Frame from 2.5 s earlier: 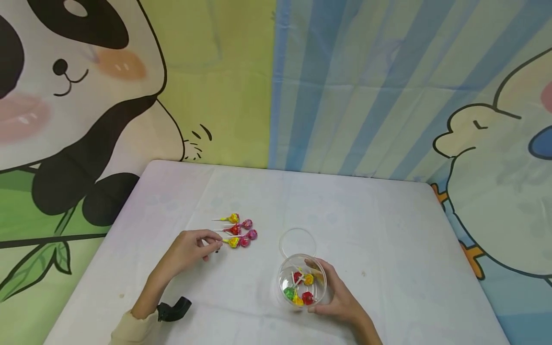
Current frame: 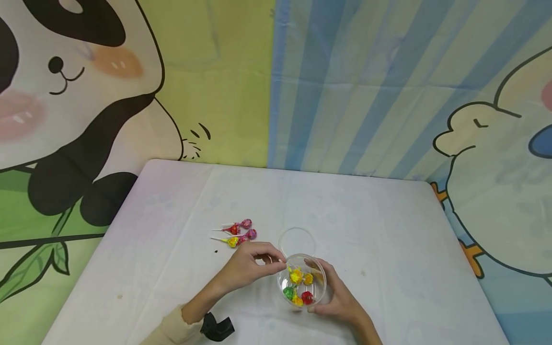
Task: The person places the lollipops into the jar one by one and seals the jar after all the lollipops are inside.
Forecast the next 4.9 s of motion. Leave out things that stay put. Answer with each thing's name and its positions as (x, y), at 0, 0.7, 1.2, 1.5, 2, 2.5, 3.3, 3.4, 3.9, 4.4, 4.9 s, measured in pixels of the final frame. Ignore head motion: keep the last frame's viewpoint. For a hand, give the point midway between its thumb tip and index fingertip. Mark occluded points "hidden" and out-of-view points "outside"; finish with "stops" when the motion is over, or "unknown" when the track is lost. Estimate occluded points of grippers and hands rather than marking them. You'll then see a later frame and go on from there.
yellow lollipop: (296, 277) (304, 277) (298, 282) (301, 293) (297, 298) (296, 290) stops
left hand: (282, 266) (298, 271) (295, 274) (298, 282) (299, 288) (245, 270) (205, 235) (204, 233) (214, 232) (214, 230) (211, 226)

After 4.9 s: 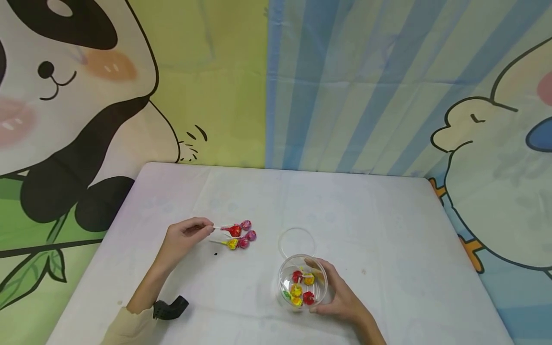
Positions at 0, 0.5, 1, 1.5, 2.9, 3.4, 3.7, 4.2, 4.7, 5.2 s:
red lollipop: (235, 231) (264, 255) (294, 276) (295, 284) (302, 301) (294, 294) stops
left hand: (209, 229) (239, 248) (275, 258) (285, 264) (300, 296) (287, 296) (256, 283) (214, 247) (217, 251) (219, 252)

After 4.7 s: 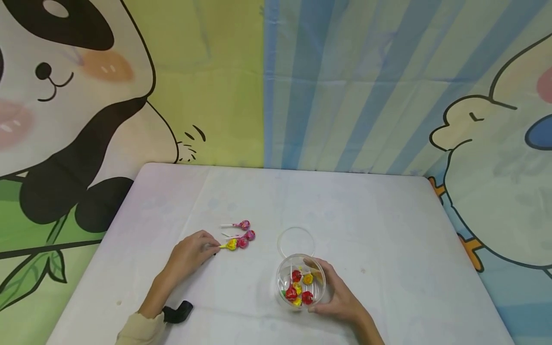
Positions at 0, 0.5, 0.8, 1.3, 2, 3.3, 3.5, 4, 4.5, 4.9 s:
yellow lollipop: (231, 245) (234, 254) (256, 264) (282, 284) (285, 282) (307, 287) stops
left hand: (216, 250) (217, 252) (236, 259) (270, 270) (282, 271) (281, 278) (259, 266) (230, 240) (234, 238) (240, 239)

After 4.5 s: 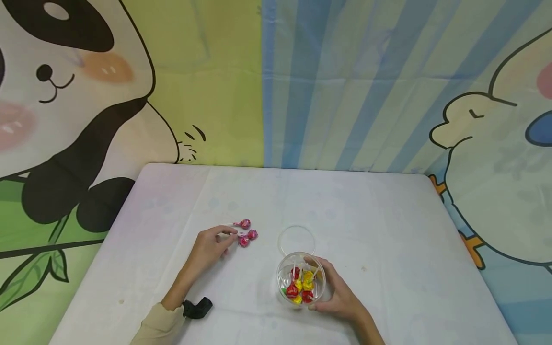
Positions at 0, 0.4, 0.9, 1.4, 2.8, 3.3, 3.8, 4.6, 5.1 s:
pink lollipop: (252, 235) (260, 237) (283, 260) (287, 283) (283, 274) stops
pink lollipop: (245, 224) (245, 224) (245, 224) (245, 224) (245, 224) (245, 224) (245, 224) (244, 229) (265, 236)
left hand: (234, 237) (240, 237) (256, 258) (272, 269) (267, 271) (220, 229) (226, 230) (225, 227) (239, 238)

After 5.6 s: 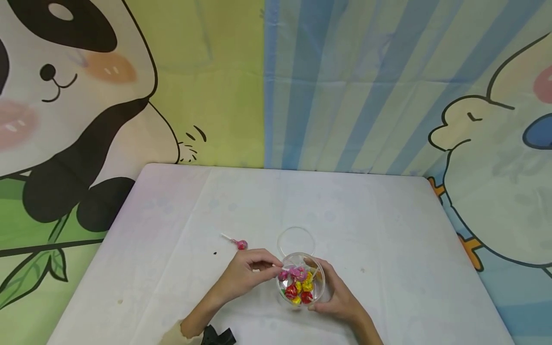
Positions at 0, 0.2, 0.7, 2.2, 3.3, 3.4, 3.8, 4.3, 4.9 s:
pink lollipop: (299, 274) (302, 281) (305, 280) (303, 294) stops
pink lollipop: (241, 245) (241, 245) (241, 245) (241, 245) (241, 245) (242, 244) (242, 240) (259, 247) (268, 275)
left hand: (278, 271) (286, 277) (295, 279) (264, 269) (222, 241) (222, 242) (226, 239) (236, 245) (263, 267)

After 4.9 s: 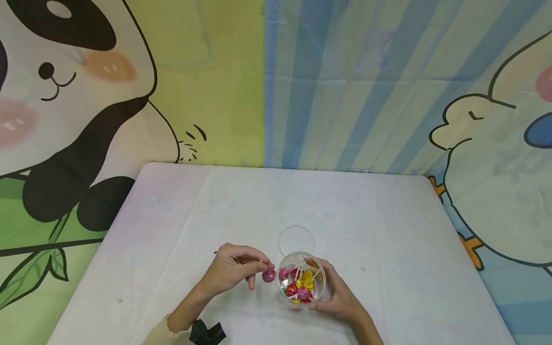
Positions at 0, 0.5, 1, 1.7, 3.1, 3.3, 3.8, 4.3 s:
pink lollipop: (269, 275) (294, 291) (286, 284) stops
clear plastic jar lid: (297, 241) (297, 241) (297, 241) (297, 241) (281, 230) (272, 236) (302, 275) (303, 277)
left hand: (264, 267) (299, 282) (293, 282) (273, 244) (277, 239) (266, 246) (295, 288) (293, 288)

